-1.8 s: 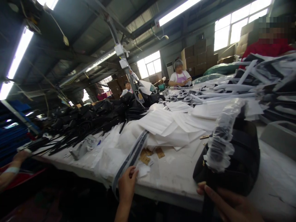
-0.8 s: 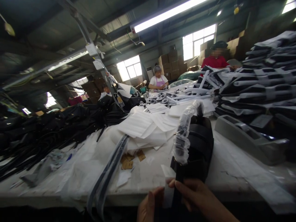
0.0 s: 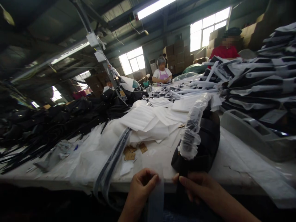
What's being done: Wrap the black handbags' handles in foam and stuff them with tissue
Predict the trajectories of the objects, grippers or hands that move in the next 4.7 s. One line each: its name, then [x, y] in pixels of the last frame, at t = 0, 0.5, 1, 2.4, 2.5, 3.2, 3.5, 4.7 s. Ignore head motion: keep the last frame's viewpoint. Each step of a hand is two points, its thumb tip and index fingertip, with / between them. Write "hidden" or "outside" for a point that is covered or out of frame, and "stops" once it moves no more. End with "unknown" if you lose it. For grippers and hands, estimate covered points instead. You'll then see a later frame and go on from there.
translucent strap sleeve: [156, 194] [154, 173] [152, 171] [163, 197] [163, 199] [175, 190] [183, 185] [178, 171]
left hand: [160, 175]/[157, 178] [143, 162]/[139, 154] [134, 166]/[128, 157] [160, 197]/[157, 181] [161, 198]/[157, 182] [174, 181]/[170, 173] [185, 165]/[181, 158] [178, 180]/[186, 173]
right hand: [177, 176]/[175, 187] [177, 175]/[172, 186] [176, 173]/[173, 183] [182, 166]/[176, 164] [182, 166]/[176, 163] [184, 168]/[175, 173] [191, 172]/[189, 187] [180, 160]/[184, 177]

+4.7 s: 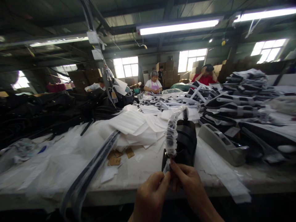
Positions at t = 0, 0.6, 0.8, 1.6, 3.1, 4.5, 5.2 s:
black handbag: [181, 148] [182, 148] [183, 148] [177, 149] hidden hidden [178, 153]
translucent strap sleeve: [166, 171] [164, 184] [161, 194] [162, 183] hidden hidden [169, 183]
right hand: [169, 161]/[170, 178] [169, 163]/[171, 182] [169, 162]/[171, 182] [167, 161]/[171, 182] [233, 139]/[234, 139] [226, 163]/[229, 171] [172, 171]/[179, 189]

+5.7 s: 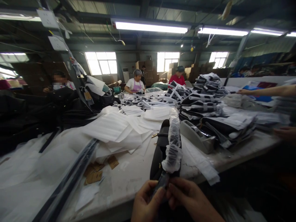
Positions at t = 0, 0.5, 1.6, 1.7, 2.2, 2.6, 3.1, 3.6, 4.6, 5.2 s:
black handbag: [165, 154] [168, 155] [164, 158] [164, 156] [160, 154] [163, 156] [166, 162] [164, 163] [169, 157] [168, 155]
left hand: [162, 187]/[163, 189] [162, 186]/[163, 199] [163, 190]/[166, 206] [163, 190]/[167, 205] [159, 185]/[164, 201] [162, 185]/[167, 200] unknown

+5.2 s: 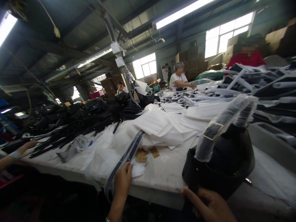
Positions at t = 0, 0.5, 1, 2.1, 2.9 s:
translucent strap sleeve: [136, 169] [133, 167] [173, 195] [163, 204] [177, 208]
left hand: [132, 165]/[132, 162] [128, 169]/[122, 161] [157, 194]/[164, 183] [167, 195]/[162, 198] [180, 193]/[181, 198]
right hand: [183, 188]/[190, 209] [182, 186]/[176, 198] [181, 185]/[176, 186] [193, 178]/[182, 181] [187, 179]/[180, 185]

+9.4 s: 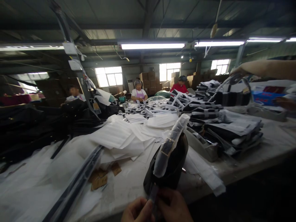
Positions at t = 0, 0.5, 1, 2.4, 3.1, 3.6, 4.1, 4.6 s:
black handbag: [167, 165] [166, 163] [170, 160] [164, 169] [151, 161] [153, 171] [155, 173] [154, 176]
right hand: [152, 197]/[147, 200] [152, 193]/[149, 202] [141, 204]/[133, 194] [188, 144]/[186, 142] [176, 131]/[169, 136] [168, 159]/[165, 147] [169, 166]/[166, 154] [170, 169]/[167, 158]

